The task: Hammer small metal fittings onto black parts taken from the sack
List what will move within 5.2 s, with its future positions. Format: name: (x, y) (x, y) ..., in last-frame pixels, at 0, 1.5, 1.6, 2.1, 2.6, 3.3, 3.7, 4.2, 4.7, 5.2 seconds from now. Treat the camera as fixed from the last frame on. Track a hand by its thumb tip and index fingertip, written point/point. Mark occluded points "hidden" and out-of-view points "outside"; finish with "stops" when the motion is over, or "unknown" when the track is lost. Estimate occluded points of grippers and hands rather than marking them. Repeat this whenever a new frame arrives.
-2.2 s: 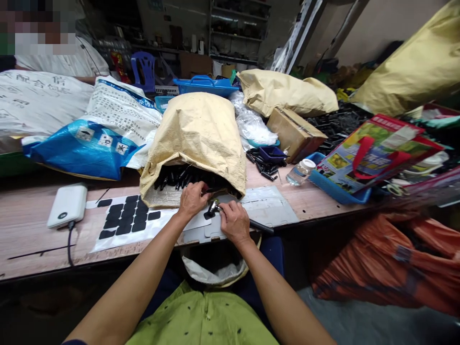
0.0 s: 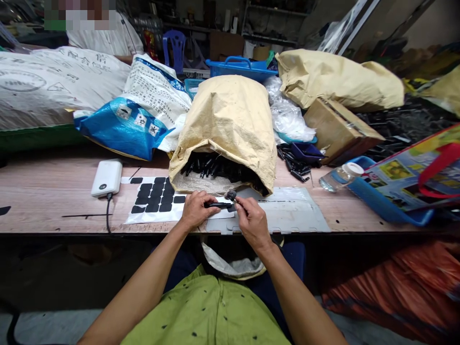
small hammer with black handle: (231, 196) (242, 196) (242, 196) (243, 196) (244, 195) (244, 195) (244, 195) (243, 196) (246, 192) (222, 202)
slim black part: (217, 205) (217, 207) (217, 207) (246, 258) hidden hidden hidden hidden hidden hidden
left hand: (219, 209)/(217, 203) (215, 211)/(217, 203) (215, 211)/(217, 203) (237, 253)/(239, 249) (221, 247)/(221, 239) (217, 171)/(212, 168) (216, 202)/(215, 198) (218, 207)/(215, 203) stops
right hand: (239, 204)/(233, 198) (252, 200)/(249, 195) (252, 200)/(249, 195) (252, 200)/(250, 195) (252, 200)/(250, 195) (253, 200)/(250, 195) (252, 200)/(250, 196) (253, 200)/(250, 195) (253, 199)/(248, 193) (233, 208)/(226, 201)

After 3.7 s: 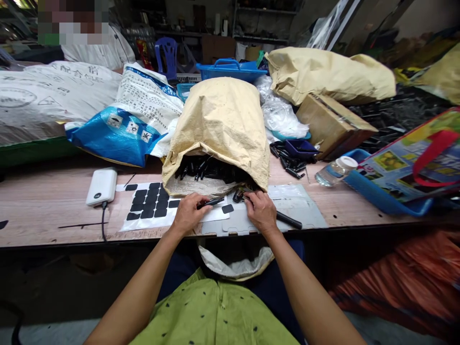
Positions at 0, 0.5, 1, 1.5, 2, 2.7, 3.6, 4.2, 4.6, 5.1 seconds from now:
small hammer with black handle: (239, 196) (238, 196) (239, 192) (215, 204) (216, 200) (237, 194) stops
slim black part: hidden hidden hidden hidden hidden hidden hidden (211, 173) (212, 186) (211, 210)
right hand: (247, 200)/(245, 196) (247, 200)/(245, 195) (246, 199)/(242, 193) (226, 209)/(220, 202) (225, 208)/(219, 199) (246, 199)/(242, 194) stops

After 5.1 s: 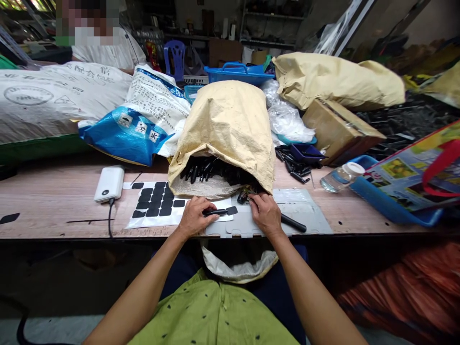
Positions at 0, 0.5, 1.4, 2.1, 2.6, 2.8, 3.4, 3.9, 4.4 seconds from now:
small hammer with black handle: (243, 197) (222, 204) (234, 200) (241, 199) stops
left hand: (218, 215)/(215, 210) (217, 215)/(217, 209) (215, 216)/(215, 209) (216, 216)/(214, 211) (232, 254)/(231, 253) (229, 252)/(231, 245) (198, 175)/(192, 176) (221, 215)/(218, 211) (219, 216)/(218, 210)
right hand: (252, 202)/(249, 197) (232, 210)/(227, 203) (243, 207)/(238, 200) (251, 204)/(248, 199) stops

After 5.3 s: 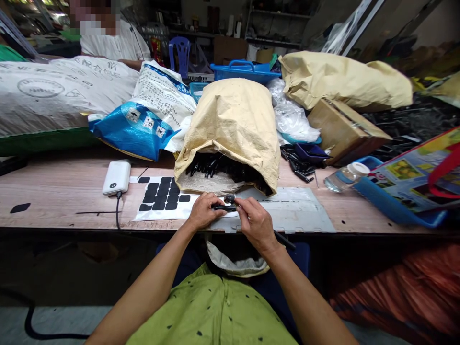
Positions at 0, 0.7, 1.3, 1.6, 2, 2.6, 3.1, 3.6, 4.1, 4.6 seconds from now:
small hammer with black handle: (229, 199) (244, 197) (244, 197) (244, 196) (244, 197) (245, 196) (244, 196) (244, 195) (231, 198) (231, 195)
slim black part: (224, 208) (223, 210) (229, 211) (239, 254) hidden hidden hidden hidden hidden hidden
slim black part: hidden hidden hidden hidden hidden hidden (215, 191) (221, 206) stops
left hand: (225, 212)/(224, 206) (222, 213)/(222, 206) (228, 216)/(228, 212) (236, 257)/(237, 254) (224, 248)/(227, 242) (198, 169)/(195, 165) (215, 193)/(217, 186) (223, 208)/(222, 204) stops
right hand: (239, 208)/(233, 201) (254, 201)/(250, 197) (254, 201)/(250, 196) (254, 201)/(251, 197) (254, 201)/(251, 197) (254, 201)/(251, 196) (254, 201)/(251, 196) (254, 201)/(251, 196) (242, 204)/(236, 197) (240, 204)/(234, 198)

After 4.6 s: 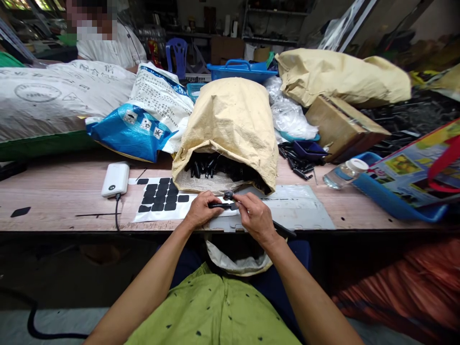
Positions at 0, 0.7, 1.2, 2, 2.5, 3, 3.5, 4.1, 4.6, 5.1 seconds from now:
small hammer with black handle: (229, 195) (240, 196) (240, 195) (241, 195) (241, 195) (242, 195) (241, 195) (235, 194) (220, 204) (230, 201)
right hand: (238, 203)/(231, 197) (251, 199)/(246, 195) (250, 199)/(247, 195) (250, 199)/(248, 195) (251, 199)/(248, 195) (251, 199)/(248, 195) (250, 199)/(248, 195) (245, 201)/(239, 196) (231, 209)/(225, 204) (239, 206)/(234, 202)

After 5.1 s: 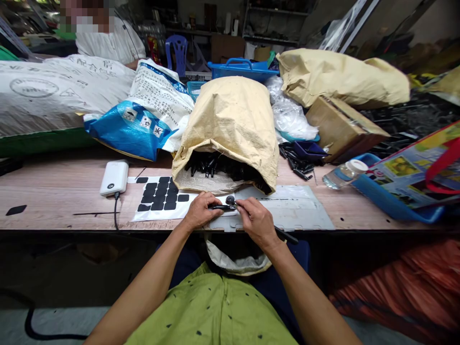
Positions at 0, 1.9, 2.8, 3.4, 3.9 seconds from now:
small hammer with black handle: (231, 200) (244, 195) stops
left hand: (222, 211)/(222, 206) (229, 245)/(234, 238) (197, 165)/(192, 163) (224, 211)/(224, 200) (223, 211)/(223, 205)
right hand: (241, 206)/(235, 201) (253, 199)/(251, 195) stops

